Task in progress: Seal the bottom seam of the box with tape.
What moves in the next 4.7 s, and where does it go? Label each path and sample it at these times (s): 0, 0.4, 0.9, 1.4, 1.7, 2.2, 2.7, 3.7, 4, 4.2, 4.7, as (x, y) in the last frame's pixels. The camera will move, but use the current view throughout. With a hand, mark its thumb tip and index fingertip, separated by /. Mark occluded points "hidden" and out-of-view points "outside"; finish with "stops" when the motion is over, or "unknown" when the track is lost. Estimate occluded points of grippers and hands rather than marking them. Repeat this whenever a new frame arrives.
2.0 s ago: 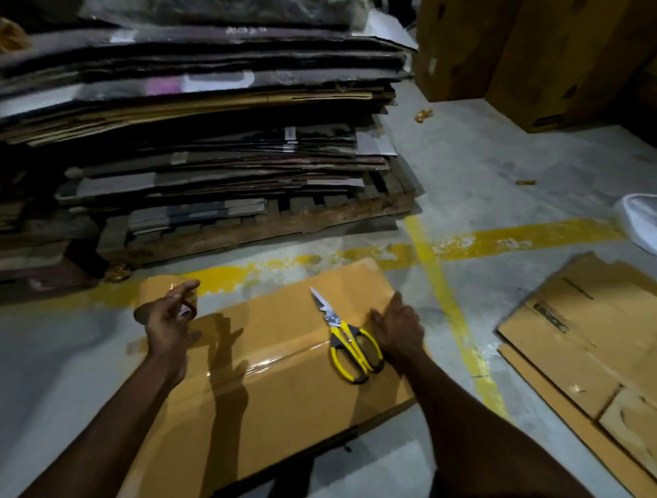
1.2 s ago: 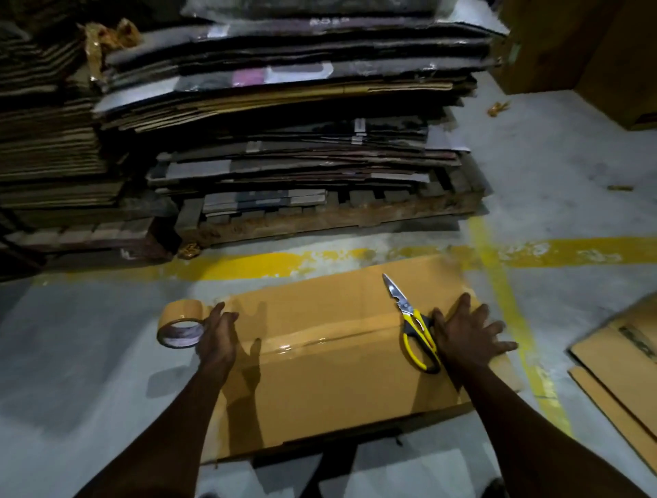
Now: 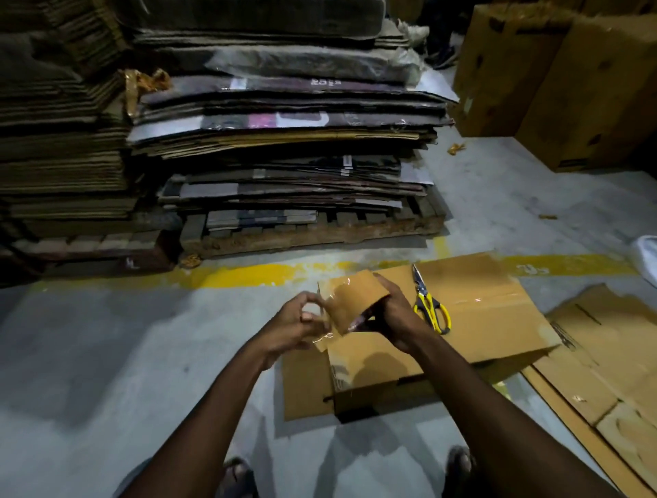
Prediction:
roll of brown packing tape: (356, 300) (347, 281) (330, 293) (319, 304) (319, 304) (321, 303) (324, 336) (321, 359) (322, 367) (317, 370) (320, 401)
left hand: (330, 327)/(329, 313) (316, 299)/(325, 303) (311, 261)/(313, 260) (318, 277)/(319, 277) (316, 284)/(322, 283) (328, 284)/(323, 286) (327, 282)/(323, 280) (330, 379)/(326, 376) (325, 369)/(323, 374) (326, 376)/(324, 370) (322, 387)/(324, 394)
right hand: (356, 308)/(347, 294) (349, 295)/(352, 272) (317, 293)/(329, 292) (320, 299)/(318, 293) (321, 298)/(319, 297) (321, 301)/(323, 316) (325, 342)/(327, 349) (332, 380)/(336, 366) (346, 396)/(337, 360) (342, 388)/(334, 350) (338, 379)/(332, 344)

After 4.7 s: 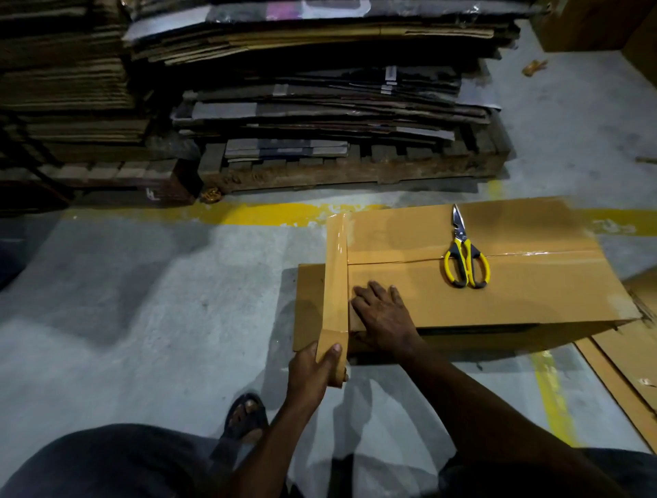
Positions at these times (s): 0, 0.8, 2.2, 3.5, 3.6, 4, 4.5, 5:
roll of brown packing tape: (332, 357) (339, 364) (340, 405) (335, 408) (336, 409) (330, 423) (295, 362) (288, 302)
yellow-handled scissors: (463, 249) (463, 249) (413, 303) (391, 357) (392, 358) (395, 372) (417, 314) (413, 269)
left hand: (335, 343)/(337, 350) (346, 347)/(346, 362) (347, 382)/(351, 360) (341, 386)/(349, 370) (341, 387)/(350, 372) (337, 404)/(348, 392) (294, 354)/(316, 335) (287, 302)/(306, 280)
right hand: (356, 334)/(352, 295) (357, 343)/(344, 300) (423, 314)/(426, 291) (392, 377)/(386, 365) (392, 377)/(387, 366) (397, 395)/(398, 380) (423, 333)/(419, 323) (393, 291)/(401, 278)

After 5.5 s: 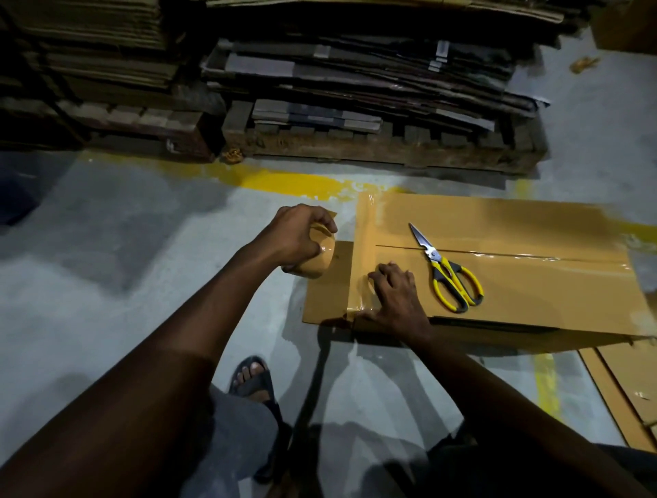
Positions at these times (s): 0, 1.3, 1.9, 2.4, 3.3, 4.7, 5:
brown cardboard box: (493, 262) (493, 262) (493, 262) (493, 262) (493, 262) (493, 262) (497, 275)
roll of brown packing tape: (313, 253) (320, 218) (326, 217) (327, 217) (324, 220) (321, 232) (354, 233)
left hand: (312, 249)/(334, 228) (313, 216)/(333, 191) (320, 217)/(336, 188) (323, 216)/(339, 188) (318, 216)/(336, 190) (320, 229)/(342, 199) (359, 229)/(384, 201)
right hand: (358, 315)/(370, 273) (352, 227)/(358, 198) (361, 217)/(380, 185) (364, 201)/(376, 195) (350, 210)/(367, 218) (354, 323)/(356, 292) (405, 291)/(416, 265)

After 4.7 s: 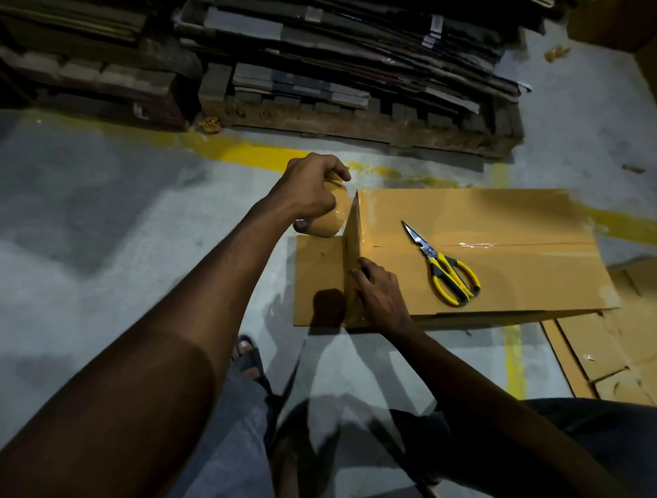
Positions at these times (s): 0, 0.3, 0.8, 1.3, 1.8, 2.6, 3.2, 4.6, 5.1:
brown cardboard box: (477, 252) (478, 254) (442, 260) (413, 256) (327, 234) (339, 232) stops
roll of brown packing tape: (325, 208) (366, 208) (479, 224) (487, 237) (449, 239) (497, 199) (489, 205) (503, 311) (495, 320)
left hand: (325, 205)/(348, 175) (364, 206)/(389, 179) (452, 224)/(459, 191) (457, 237)/(466, 209) (428, 225)/(435, 206) (452, 168)/(461, 161) (440, 186)/(446, 189) (446, 181)/(440, 182) (446, 180)/(441, 184)
right hand: (350, 300)/(352, 269) (399, 268)/(408, 243) (525, 239)/(538, 239) (532, 239)/(559, 236) (435, 233)/(458, 221) (505, 194)/(496, 214) (493, 197)/(488, 214) (492, 302)/(496, 327) (488, 309)/(483, 332)

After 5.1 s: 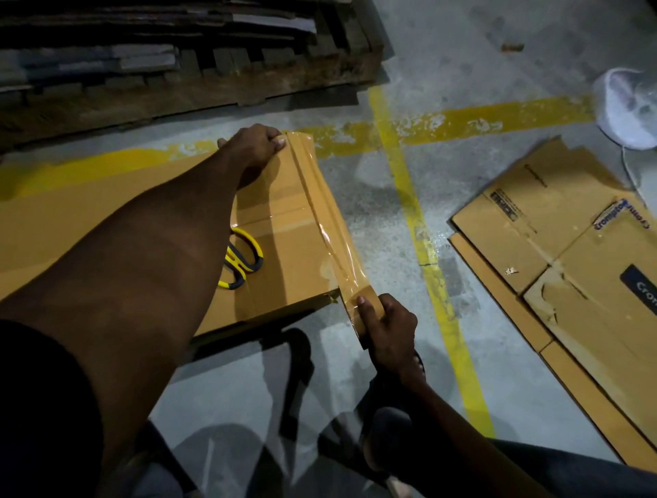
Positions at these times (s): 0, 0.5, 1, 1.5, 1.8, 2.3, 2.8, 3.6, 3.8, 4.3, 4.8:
roll of brown packing tape: (364, 315) (360, 317) (362, 317) (367, 347) (365, 344) (362, 325) (362, 325) (381, 345) (379, 361) (397, 375) (398, 384)
yellow-handled scissors: (236, 257) (236, 257) (236, 257) (236, 257) (236, 257) (190, 248) (252, 259) (303, 270) (304, 272) (436, 270) (449, 309)
left hand: (280, 137)/(282, 142) (280, 138)/(281, 138) (307, 215)/(313, 171) (316, 317)/(344, 276) (305, 334)/(331, 285) (151, 412)/(166, 340) (252, 398)/(263, 348) (369, 332)/(359, 327) (367, 335)/(351, 328) (375, 332)/(355, 328) (372, 339)/(367, 314)
right hand: (364, 295)/(371, 320) (358, 297)/(369, 323) (356, 300)/(370, 300) (360, 314)/(366, 300) (360, 280)/(363, 267) (215, 281)/(212, 265) (277, 264)/(290, 237) (318, 268)/(302, 237) (313, 269)/(302, 238) (432, 275)/(427, 263) (442, 309)/(428, 304)

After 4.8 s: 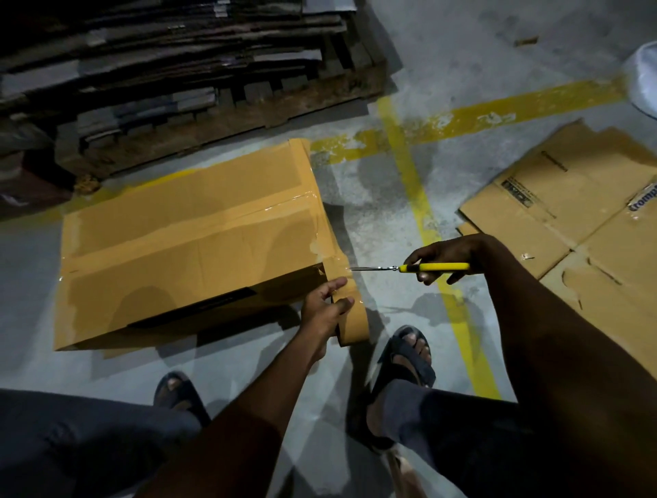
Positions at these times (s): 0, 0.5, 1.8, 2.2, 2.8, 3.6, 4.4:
roll of brown packing tape: (351, 319) (350, 321) (350, 321) (349, 322) (327, 335) (131, 249) (207, 230)
yellow-handled scissors: (411, 268) (396, 267) (380, 272) (380, 277) (399, 272) (250, 214) (262, 225)
left hand: (351, 299)/(347, 279) (349, 301)/(348, 281) (351, 302)/(348, 282) (349, 307)/(347, 286) (328, 323)/(341, 298) (165, 244)/(183, 214) (222, 226)/(239, 196)
right hand: (418, 277)/(407, 273) (401, 275)/(391, 271) (385, 284)/(376, 273) (385, 291)/(376, 281) (388, 272)/(413, 282) (260, 232)/(268, 221) (338, 262)/(325, 267)

